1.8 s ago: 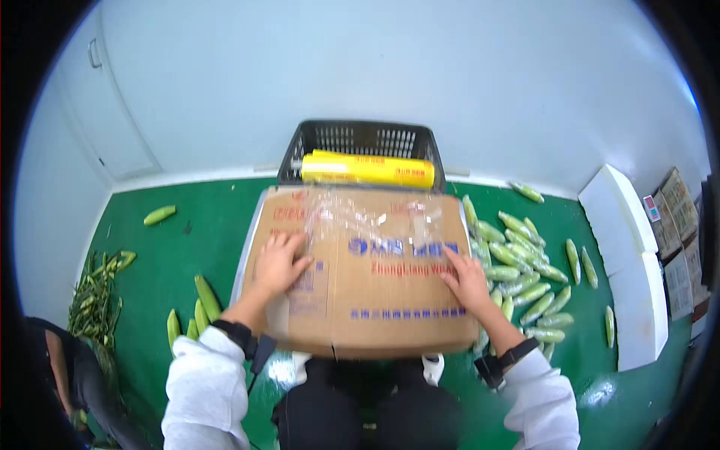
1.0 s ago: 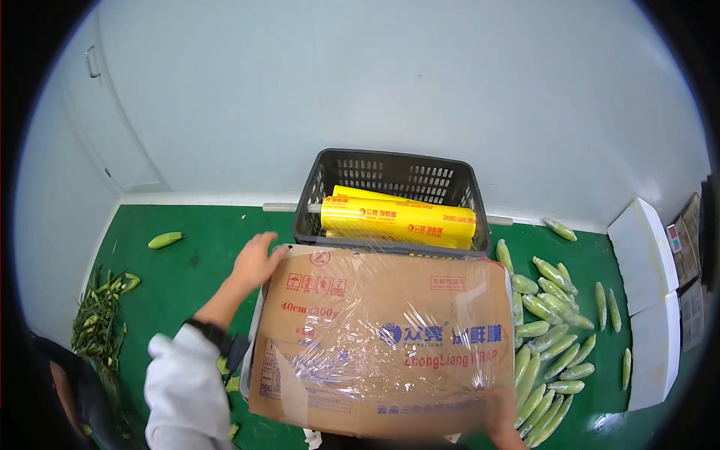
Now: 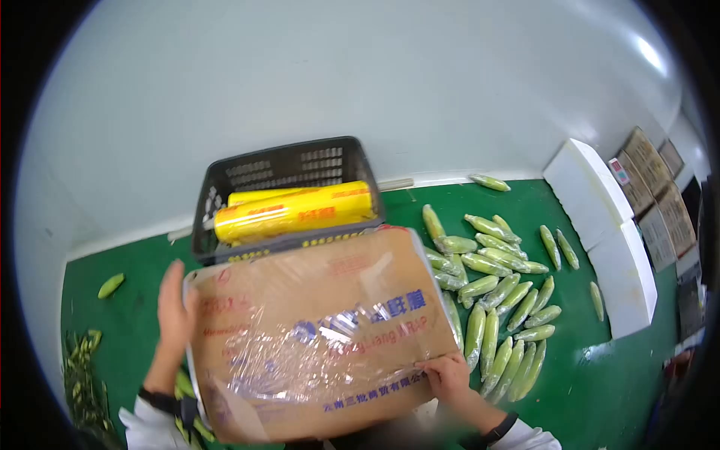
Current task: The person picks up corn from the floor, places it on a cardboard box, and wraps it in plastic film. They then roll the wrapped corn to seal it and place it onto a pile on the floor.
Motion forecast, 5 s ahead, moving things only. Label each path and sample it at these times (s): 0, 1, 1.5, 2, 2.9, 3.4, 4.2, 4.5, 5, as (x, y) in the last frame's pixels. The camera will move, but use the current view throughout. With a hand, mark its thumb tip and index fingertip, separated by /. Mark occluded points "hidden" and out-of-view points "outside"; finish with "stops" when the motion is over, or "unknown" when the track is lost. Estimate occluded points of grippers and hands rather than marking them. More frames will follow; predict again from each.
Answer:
green ear of corn: hidden (206, 409) (183, 435) (333, 379) (330, 398) (323, 418) (343, 418) (401, 410) (522, 329)
left hand: (193, 293)/(179, 268) (224, 409)/(217, 395) outside/(178, 438) (338, 393)/(346, 355) (325, 404)/(310, 368) (284, 318)/(280, 279) (250, 368)/(266, 365) (351, 449)/(309, 403) (335, 424)/(337, 394)
right hand: (422, 370)/(422, 364) (434, 375)/(431, 368) (420, 392)/(416, 379) (424, 400)/(421, 384) (339, 384)/(341, 360) (346, 420)/(337, 391) (391, 449)/(372, 402) (488, 363)/(465, 360) (536, 308)/(506, 313)

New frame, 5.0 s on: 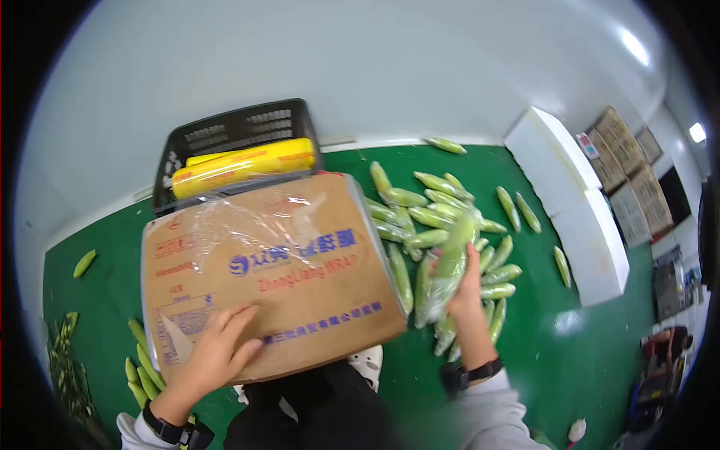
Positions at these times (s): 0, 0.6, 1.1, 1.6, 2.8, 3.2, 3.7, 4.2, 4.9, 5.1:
green ear of corn: (148, 366) (148, 366) (148, 371) (119, 363) (240, 295) (282, 384) (240, 319) (300, 335) (441, 256) hidden
left hand: (255, 346)/(256, 312) (181, 273)/(179, 266) (174, 390)/(154, 386) (139, 386)/(121, 365) (228, 282)/(207, 239) (228, 270)/(225, 229) (153, 227)/(192, 184) (267, 387)/(245, 334) (207, 318)/(196, 291) (206, 270)/(204, 254)
right hand: (472, 243)/(440, 249) (326, 257)/(323, 249) (368, 328)/(369, 330) (356, 336)/(357, 332) (247, 318)/(239, 289) (327, 385)/(313, 351) (273, 290)/(205, 360) (334, 288)/(323, 269) (440, 238)/(448, 225) (328, 247)/(323, 228)

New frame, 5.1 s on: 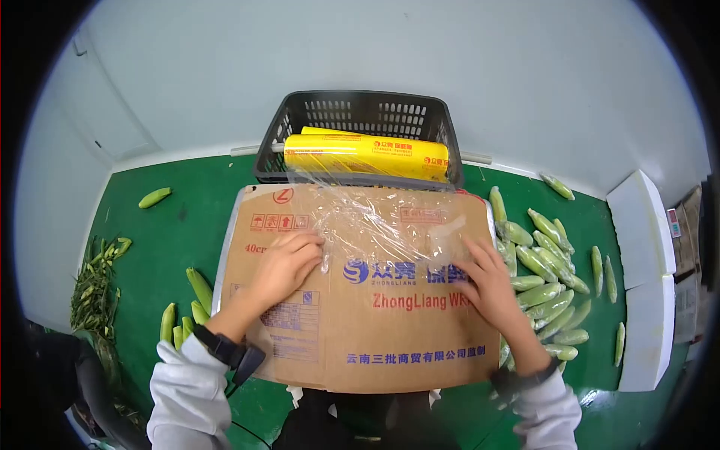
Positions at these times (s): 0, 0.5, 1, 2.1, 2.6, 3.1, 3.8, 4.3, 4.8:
green ear of corn: (200, 314) (200, 314) (187, 329) (370, 345) (337, 295) (425, 386) (415, 365) (543, 334) (550, 317)
left hand: (315, 265)/(319, 247) (232, 374)/(220, 361) (193, 354)/(190, 332) (331, 342)/(329, 330) (331, 262)/(336, 215) (390, 330)/(404, 287) (315, 351)/(332, 347) (392, 389)/(401, 359) (295, 263)/(291, 247)
right hand: (461, 280)/(464, 260) (449, 385)/(451, 384) (437, 387)/(439, 383) (377, 337)/(396, 318) (351, 319)/(354, 288) (416, 381)/(398, 369) (511, 334)/(488, 328) (576, 326)/(539, 317) (492, 291)/(498, 268)

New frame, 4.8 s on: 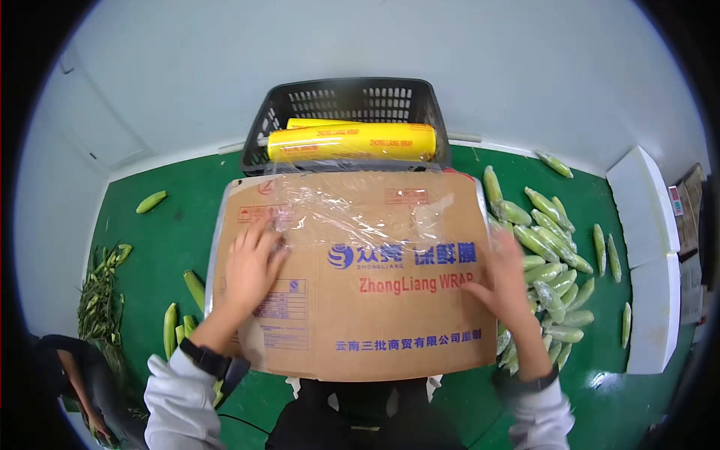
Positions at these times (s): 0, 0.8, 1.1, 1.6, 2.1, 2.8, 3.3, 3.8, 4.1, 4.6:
green ear of corn: hidden (216, 395) (213, 407) (369, 344) (330, 311) (325, 288) (370, 403) (302, 377) (302, 328) (379, 361)
left hand: (278, 252)/(274, 236) (214, 399)/(205, 390) (218, 417)/(203, 407) (341, 361)/(362, 318) (264, 364)/(262, 345) (320, 255)/(308, 214) (311, 238)/(314, 207) (239, 335)/(213, 251) (262, 255)/(267, 249) (286, 311)/(326, 336)
right hand: (484, 271)/(490, 247) (449, 371)/(449, 372) (445, 371)/(447, 372) (443, 384)/(445, 375) (370, 299)/(376, 288) (360, 320)/(342, 289) (391, 416)/(373, 376) (365, 347)/(309, 392) (352, 380)/(345, 340) (570, 323)/(560, 284)

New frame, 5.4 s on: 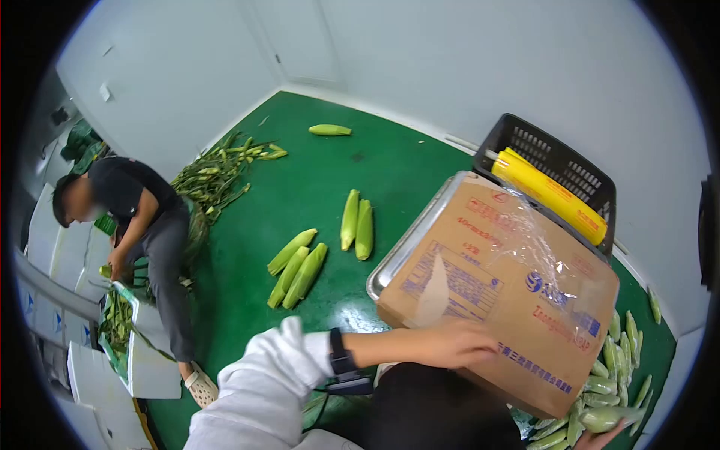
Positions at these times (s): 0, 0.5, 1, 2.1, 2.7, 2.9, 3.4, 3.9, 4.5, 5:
green ear of corn: (288, 277) (288, 277) (288, 277) (412, 312) (447, 268) (454, 272) (476, 279) (469, 287) (454, 295) (352, 276)
left hand: (487, 360)/(492, 351) (495, 279)/(499, 257) (389, 300)/(387, 288) (359, 273)/(367, 235) (393, 296)/(387, 274) (398, 299)/(396, 278) (392, 302)/(398, 286) (384, 298)/(396, 282) (379, 307)/(389, 291) (328, 335)/(301, 289)
right hand: (618, 416)/(617, 405) (595, 388)/(616, 372) (558, 374)/(558, 371) (392, 287)/(382, 281) (425, 292)/(417, 270) (428, 291)/(425, 267) (418, 323)/(429, 286) (419, 320)/(425, 288) (420, 312)/(421, 282) (437, 316)/(430, 284)

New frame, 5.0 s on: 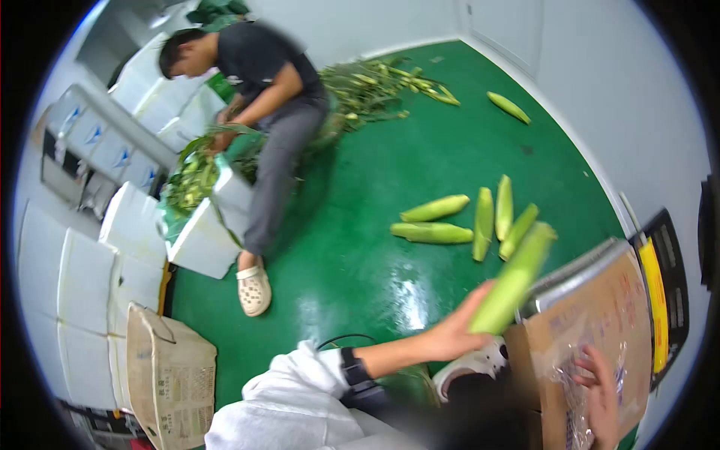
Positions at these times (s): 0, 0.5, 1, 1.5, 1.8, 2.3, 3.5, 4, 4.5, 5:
green ear of corn: (513, 281) (149, 322) hidden hidden hidden hidden hidden hidden hidden hidden
green ear of corn: (484, 223) (484, 223) (484, 223) (484, 223) (484, 223) (485, 223) (576, 416) (579, 388) (588, 401) (540, 438)
left hand: (479, 337)/(482, 278) (155, 316)/(152, 317) (156, 333)/(148, 335) (482, 367)/(519, 344) (570, 357)/(575, 352) (500, 229)/(491, 204) (574, 435)/(596, 428) (601, 364)/(607, 361) (608, 381)/(633, 356) (618, 350)/(636, 336)

